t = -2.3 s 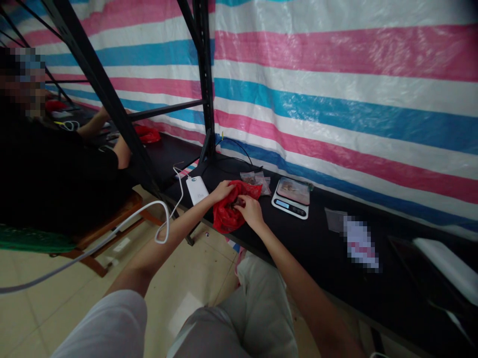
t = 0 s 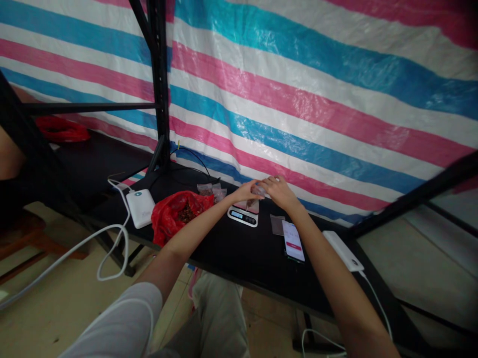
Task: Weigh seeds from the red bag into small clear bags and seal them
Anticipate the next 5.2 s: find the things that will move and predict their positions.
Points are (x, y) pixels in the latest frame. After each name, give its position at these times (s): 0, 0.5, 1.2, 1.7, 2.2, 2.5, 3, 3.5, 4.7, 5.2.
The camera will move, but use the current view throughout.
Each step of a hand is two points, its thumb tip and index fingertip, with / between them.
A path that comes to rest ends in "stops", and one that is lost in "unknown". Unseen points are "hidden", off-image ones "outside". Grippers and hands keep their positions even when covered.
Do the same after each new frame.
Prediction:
red plastic bag of seeds: (179, 215) (179, 215) (174, 223) (175, 228) (175, 229) (178, 228) (173, 222) (177, 218) stops
small clear scoop cup: (261, 186) (263, 196) (194, 218) (192, 219) (193, 218) (193, 218) (196, 213) (265, 204) (267, 189) (265, 185)
left hand: (264, 199)/(263, 184) (258, 200)/(257, 186) (185, 211)/(192, 202) (183, 202)/(187, 204) (184, 202)/(189, 203) (186, 200)/(191, 201) (178, 195)/(182, 194) (228, 206)/(233, 189) (265, 197)/(265, 185) (258, 199)/(258, 186)
right hand: (266, 189)/(258, 185) (267, 198)/(261, 192) (192, 225)/(194, 216) (192, 224)/(194, 216) (188, 224)/(189, 215) (187, 225)/(188, 215) (195, 220)/(198, 210) (265, 209)/(267, 202) (270, 190)/(266, 185) (270, 189)/(263, 183)

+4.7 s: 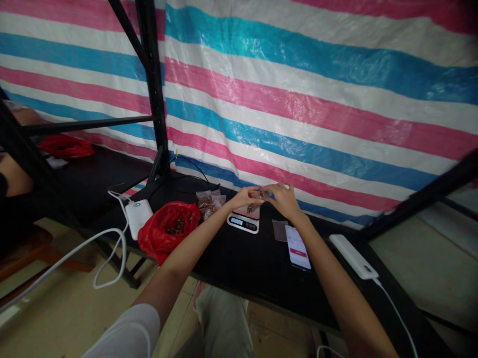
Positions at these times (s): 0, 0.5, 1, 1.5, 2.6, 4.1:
red plastic bag of seeds: (170, 229) (170, 229) (170, 229) (162, 237) (181, 248) (178, 227)
small clear scoop cup: (265, 193) (262, 190) (257, 215) (172, 231) hidden (219, 219)
left hand: (263, 202)/(264, 189) (258, 204)/(257, 190) (253, 198)/(254, 187) (182, 223)/(192, 214) (180, 226)/(185, 226) (174, 213)/(179, 199)
right hand: (268, 195)/(264, 189) (267, 193)/(260, 188) (256, 221)/(252, 212) (167, 239)/(170, 227) (198, 243)/(198, 236) (218, 227)/(220, 217)

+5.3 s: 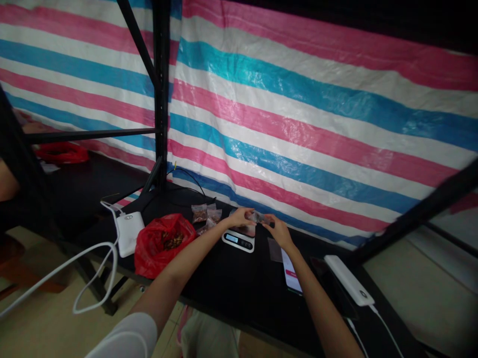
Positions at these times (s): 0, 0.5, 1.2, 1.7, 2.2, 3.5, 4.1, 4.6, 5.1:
small clear scoop cup: (263, 219) (261, 213) (271, 226) (263, 232) (261, 230) hidden hidden (263, 229) (263, 229)
small clear bag with seeds: (246, 223) (248, 223) (244, 222) (244, 221) (244, 221) (243, 221) (250, 233) (243, 233) (242, 235)
left hand: (256, 226)/(256, 212) (260, 222)/(261, 216) (253, 223)/(254, 214) (232, 216)/(234, 216) (233, 219)/(235, 220) (235, 218)/(236, 219) (248, 228)/(248, 229) (241, 221)/(242, 226) (239, 220)/(239, 222)
right hand: (265, 223)/(263, 216) (266, 214)/(261, 210) (270, 228)/(273, 218) (263, 233)/(264, 228) (264, 231)/(261, 226) (251, 222)/(252, 222) (255, 228)/(251, 226) stops

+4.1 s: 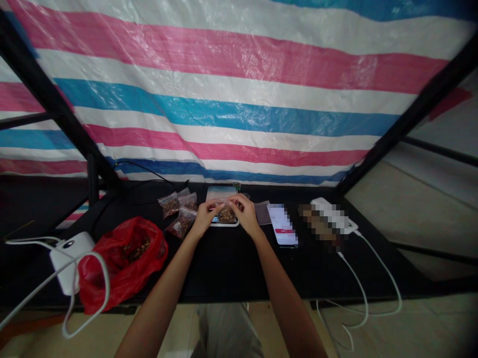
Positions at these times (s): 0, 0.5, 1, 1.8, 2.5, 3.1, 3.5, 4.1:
small clear bag with seeds: (226, 211) (219, 213) (219, 214) (222, 218) (224, 220) (223, 220) (219, 219) (185, 204)
left hand: (223, 205)/(225, 205) (213, 200)/(217, 204) (212, 200)/(213, 201) (220, 202)/(220, 203) (223, 204)/(223, 205) (222, 204)/(224, 205) (219, 203)/(221, 205) (177, 199)/(170, 189)
right hand: (230, 202)/(226, 201) (229, 204)/(227, 202) (228, 203)/(228, 204) (228, 204)/(228, 206) (226, 206)/(226, 206) (227, 204)/(228, 205) (226, 204)/(226, 205) (261, 207)/(258, 204)

